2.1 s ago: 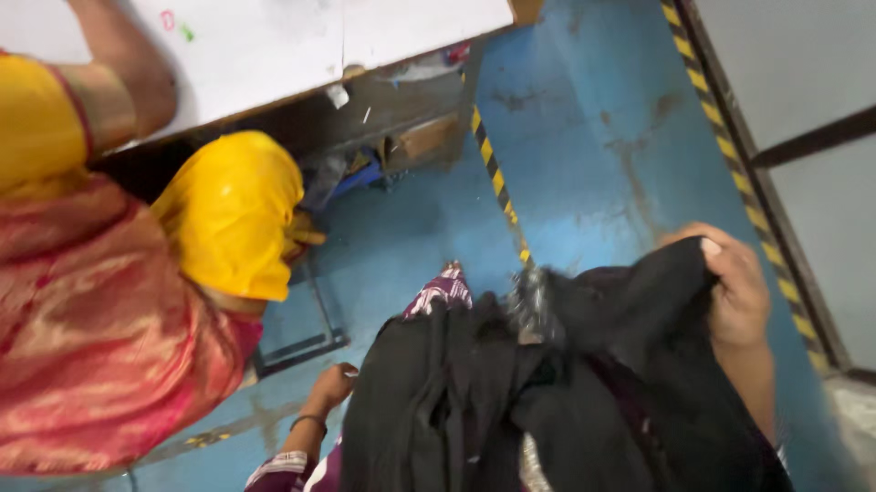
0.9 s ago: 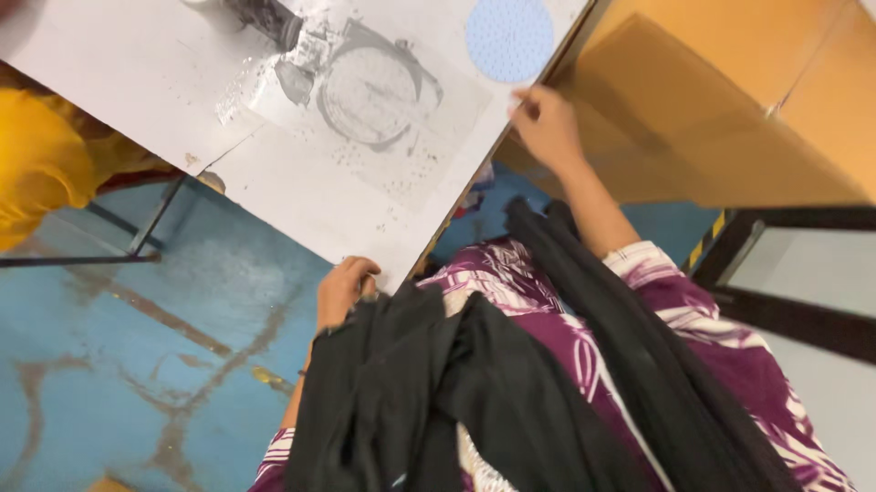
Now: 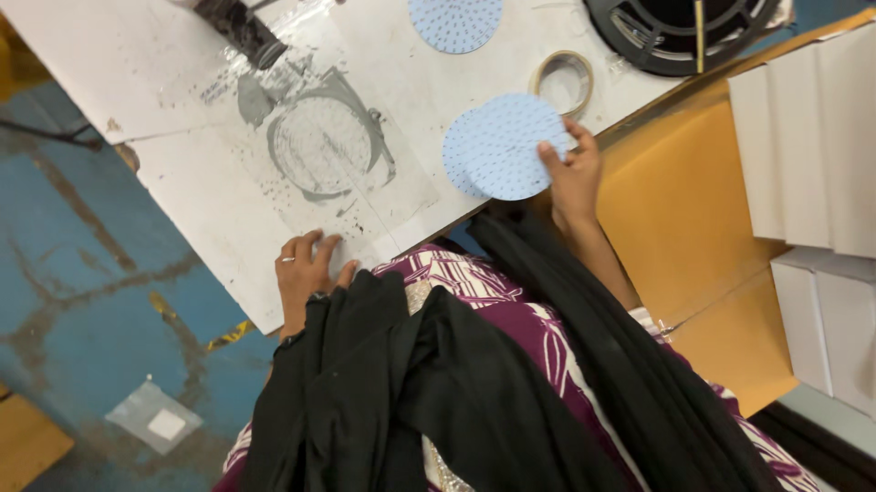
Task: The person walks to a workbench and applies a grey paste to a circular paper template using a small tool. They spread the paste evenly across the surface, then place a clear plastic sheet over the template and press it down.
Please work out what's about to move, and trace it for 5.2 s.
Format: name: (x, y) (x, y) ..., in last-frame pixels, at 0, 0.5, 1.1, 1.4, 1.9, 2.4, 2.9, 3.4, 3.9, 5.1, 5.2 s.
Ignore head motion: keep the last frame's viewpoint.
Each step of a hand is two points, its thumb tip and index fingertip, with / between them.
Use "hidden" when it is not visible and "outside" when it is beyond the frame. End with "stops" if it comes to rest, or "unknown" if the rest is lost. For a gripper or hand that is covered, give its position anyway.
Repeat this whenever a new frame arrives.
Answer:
light blue dotted disc: (516, 146) (544, 122) (527, 133) (516, 146) (480, 177) (431, 189) (421, 161) (326, 164) (318, 164) (316, 147) (316, 148)
clear plastic stencil sheet: (323, 148) (323, 142) (322, 138) (311, 139) (296, 145) (285, 136) (285, 141) (305, 138) (317, 144) (330, 149) (329, 149)
left hand: (350, 263)/(335, 239) (332, 253)/(328, 235) (340, 240)/(335, 232) (328, 231)/(328, 228) (323, 234)/(321, 224) (280, 210)/(278, 199) (281, 215)/(279, 204) (336, 248)/(331, 231) (344, 249)/(346, 227) (352, 250)/(350, 228) (352, 250)/(350, 228)
right hand: (541, 149)/(561, 127) (587, 129)/(598, 102) (569, 157)/(580, 121) (559, 170)/(569, 129) (525, 189)/(532, 151) (486, 201)/(486, 152) (447, 202)/(478, 137) (409, 206)/(409, 175) (391, 192)/(391, 147) (385, 170)/(391, 118) (381, 179)/(390, 123)

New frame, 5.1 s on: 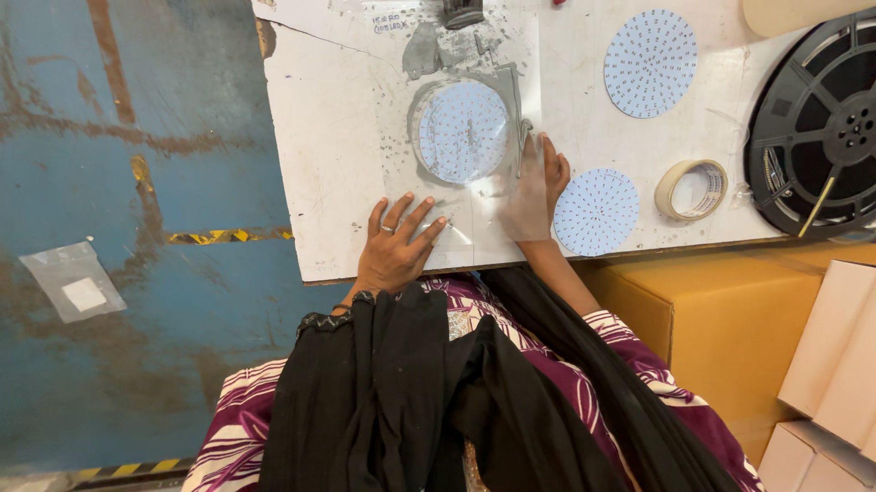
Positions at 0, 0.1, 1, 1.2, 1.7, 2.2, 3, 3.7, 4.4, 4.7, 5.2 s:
right hand: (495, 179)/(533, 136) (487, 184)/(529, 140) (491, 168)/(527, 133) (492, 167)/(527, 134) (493, 168)/(514, 135) (496, 172)/(532, 136) (495, 170)/(530, 135) (495, 169)/(529, 137) stops

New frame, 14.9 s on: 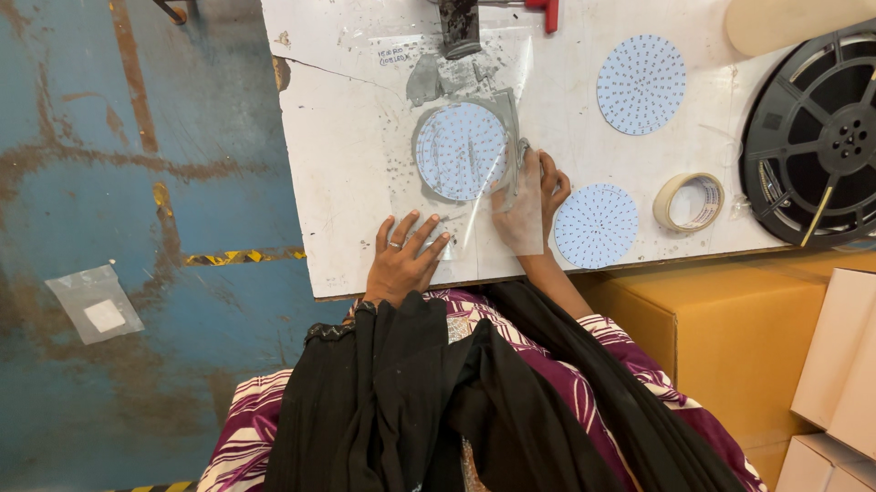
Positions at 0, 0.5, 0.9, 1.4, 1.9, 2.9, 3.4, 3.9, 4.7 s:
right hand: (498, 187)/(529, 150) (494, 187)/(528, 151) (496, 189)/(530, 151) (496, 188)/(528, 151) (497, 189)/(529, 152) (524, 206)/(537, 168) (576, 233)/(592, 200) (567, 221)/(567, 191) (570, 206)/(572, 174)

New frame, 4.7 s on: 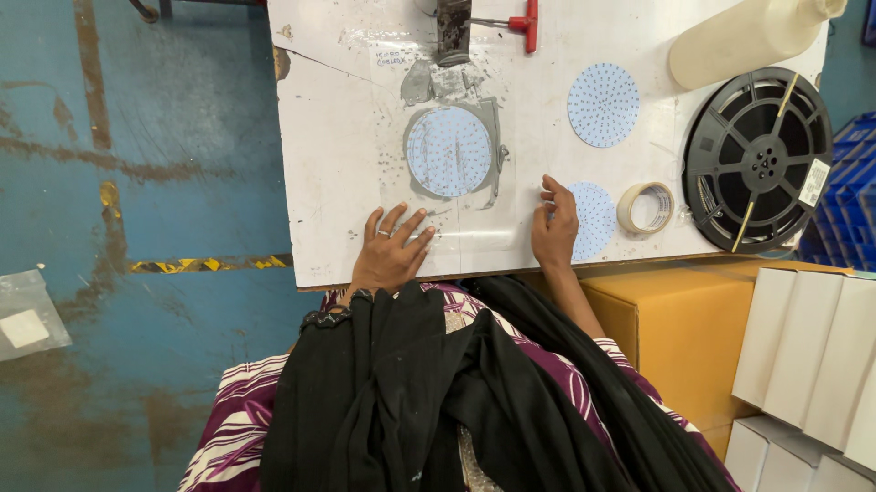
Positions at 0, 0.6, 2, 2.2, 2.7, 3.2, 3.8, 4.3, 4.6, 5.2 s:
flat dark metal scraper: (453, 30) (453, 30) (456, 43) (454, 57) (461, 66) (468, 99) (446, 169) (496, 91) (497, 105) (505, 153)
right hand: (545, 206)/(547, 177) (544, 204)/(545, 174) (452, 55)/outside (463, 69)/(458, 43) (483, 64)/(473, 63) (485, 99)/(473, 94) (460, 184)/(446, 166) (501, 95)/(488, 91) (510, 98)/(492, 104) (531, 147)/(508, 150)

